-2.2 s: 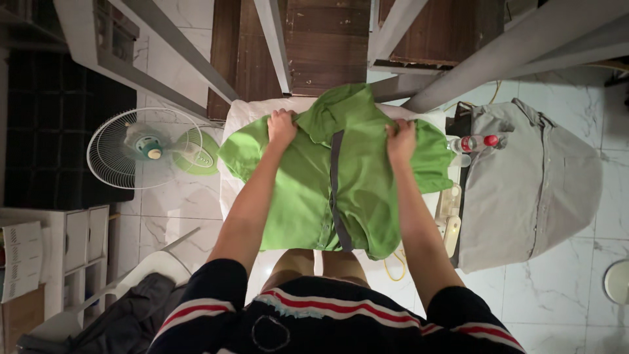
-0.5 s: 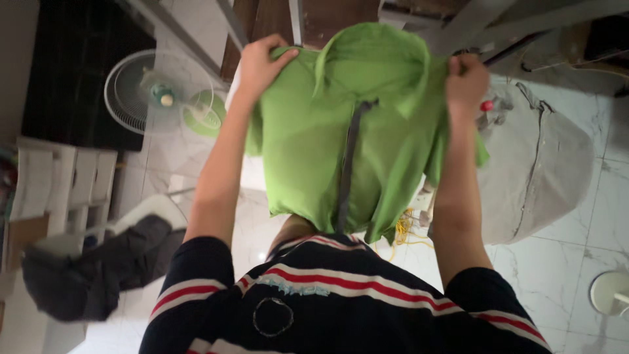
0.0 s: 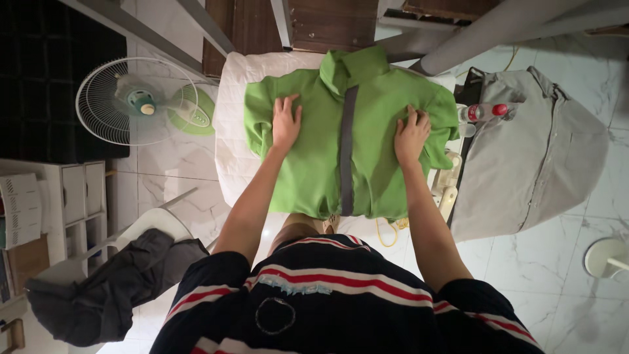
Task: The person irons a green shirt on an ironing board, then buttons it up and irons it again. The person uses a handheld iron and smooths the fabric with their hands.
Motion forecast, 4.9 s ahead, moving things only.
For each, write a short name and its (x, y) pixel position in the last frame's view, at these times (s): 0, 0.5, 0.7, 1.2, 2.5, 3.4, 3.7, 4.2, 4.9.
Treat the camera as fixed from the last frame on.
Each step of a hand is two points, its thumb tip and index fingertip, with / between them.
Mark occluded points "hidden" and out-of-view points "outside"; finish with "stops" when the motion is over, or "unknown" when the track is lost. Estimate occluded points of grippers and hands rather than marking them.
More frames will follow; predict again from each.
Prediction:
green short-sleeved shirt: (348, 143) (345, 143) (345, 139) (346, 136) (345, 137) (346, 143) (344, 134) (333, 138) (333, 146)
left hand: (299, 106)/(295, 94) (336, 91)/(335, 81) (334, 90)/(333, 84) (336, 85)/(331, 86) (345, 81)/(344, 80) (247, 74)/(233, 60) (246, 74)/(219, 60) (262, 195)/(251, 194) (249, 198)/(244, 199)
right hand: (399, 120)/(409, 105) (344, 92)/(356, 82) (345, 91)/(358, 81) (363, 83)/(362, 82) (361, 94)/(361, 95) (459, 95)/(458, 98) (440, 111)/(460, 96) (393, 200)/(410, 197) (391, 197)/(396, 200)

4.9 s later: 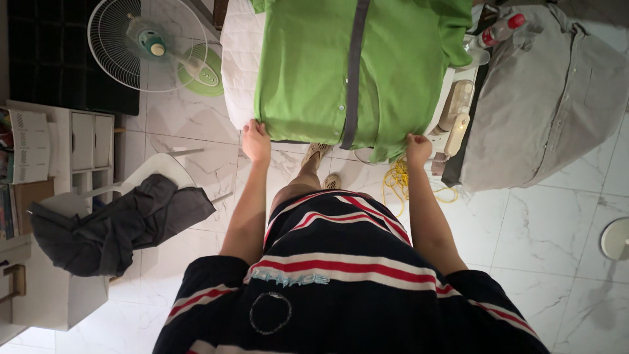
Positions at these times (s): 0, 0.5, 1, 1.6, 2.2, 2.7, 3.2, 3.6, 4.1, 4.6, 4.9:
left hand: (261, 124)/(256, 126) (314, 114)/(309, 104) (339, 100)/(340, 93) (342, 101)/(341, 101) (343, 101)/(341, 100) (339, 101)/(336, 98) (339, 100)/(338, 99) (347, 95)/(339, 96) (341, 93)/(338, 92) (338, 94)/(336, 85) (339, 95)/(339, 85)
right hand: (411, 130)/(415, 134) (345, 103)/(354, 97) (359, 96)/(359, 99) (354, 105)/(354, 103) (352, 103)/(350, 99) (349, 99)/(351, 100) (348, 97)/(349, 99) stops

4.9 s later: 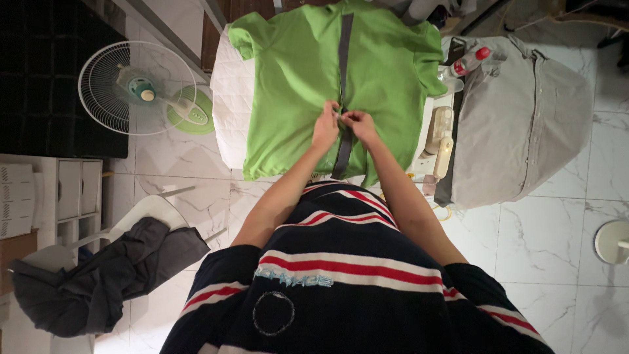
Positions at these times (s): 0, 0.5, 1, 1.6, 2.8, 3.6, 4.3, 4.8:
left hand: (334, 114)/(333, 104) (339, 128)/(335, 122) (337, 136)/(337, 126) (343, 130)/(340, 131) (336, 130)/(334, 128) (337, 127)/(335, 124) (334, 128)/(335, 124) (333, 131)/(335, 128)
right hand: (340, 116)/(340, 116) (352, 122)/(354, 121) (345, 134)/(351, 129) (350, 130)/(352, 127) (342, 128)/(343, 129) (340, 130)/(342, 126) (340, 134)/(342, 129) (338, 135)/(341, 130)

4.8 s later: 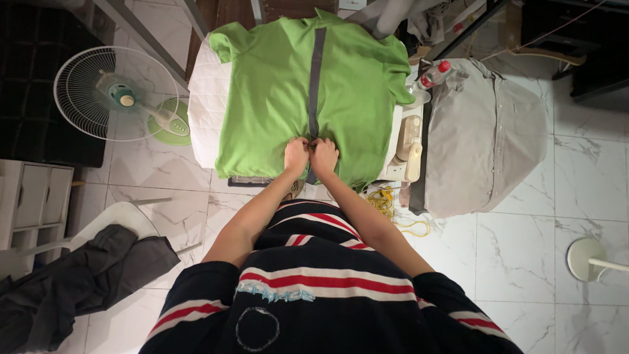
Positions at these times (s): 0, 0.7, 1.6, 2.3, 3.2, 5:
green short-sleeved shirt: (313, 100) (312, 97) (313, 97) (317, 96) (319, 98) (354, 9)
left hand: (306, 144)/(308, 142) (307, 146)/(304, 136) (311, 145)/(303, 139) (310, 148)/(308, 145) (297, 138)/(295, 134) outside
right hand: (310, 149)/(314, 144) (313, 144)/(314, 141) (311, 148)/(314, 146) (317, 149)/(317, 149) (326, 143)/(326, 141) (498, 26)/(506, 10)

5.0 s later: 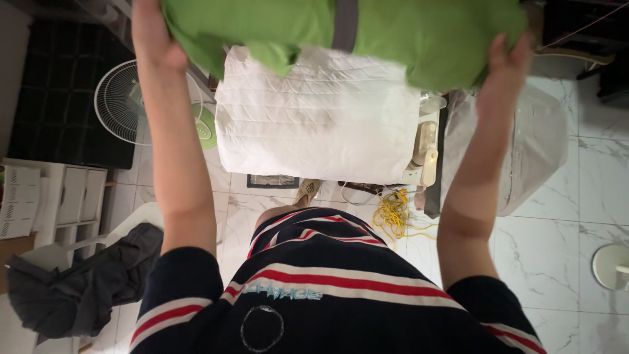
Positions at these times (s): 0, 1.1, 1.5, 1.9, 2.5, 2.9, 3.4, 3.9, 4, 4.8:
green short-sleeved shirt: (344, 25) (333, 114) (338, 103) (340, 96) (342, 111) (342, 118) (335, 120) (338, 124) (340, 120) (336, 99)
left hand: outside (246, 136)/(272, 139) (252, 90)/(281, 89) (243, 56)/(238, 47) (271, 129)/(264, 130) (268, 149)/(256, 145) (266, 146)/(256, 134) (330, 74)/(344, 49) (335, 65)/(341, 47) (313, 40)/(316, 28)
right hand: (498, 36)/(506, 18) (402, 130)/(418, 125) (425, 81)/(419, 84) (444, 71)/(444, 67) (399, 146)/(422, 136) (406, 160)/(416, 162) (390, 154)/(396, 145) (346, 86)/(339, 72) (351, 80)/(346, 64) (357, 58)/(368, 40)

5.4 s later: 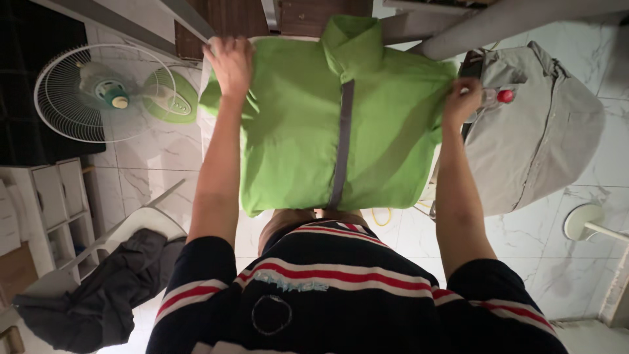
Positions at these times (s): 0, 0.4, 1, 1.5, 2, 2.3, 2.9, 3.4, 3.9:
green short-sleeved shirt: (343, 128) (335, 138) (325, 133) (309, 131) (320, 122) (330, 110) (343, 121) (348, 123) (342, 123)
cream handheld iron: (443, 169) (443, 169) (443, 169) (410, 152) (404, 196) (334, 171) (327, 114) (336, 115) (324, 161)
left hand: (252, 48)/(243, 42) (230, 102)/(211, 92) (236, 196)/(222, 192) (285, 208)/(277, 194) (236, 171)/(225, 164) (247, 123)/(236, 123) (267, 128)/(260, 126) (263, 127)/(258, 124) (255, 129)/(254, 131)
right hand: (455, 77)/(460, 80) (439, 134)/(459, 126) (399, 198)/(404, 198) (415, 170)/(420, 163) (413, 220)/(411, 208) (344, 194)/(345, 180) (317, 138)/(327, 126) (325, 134)/(336, 123) (317, 179)/(326, 168)

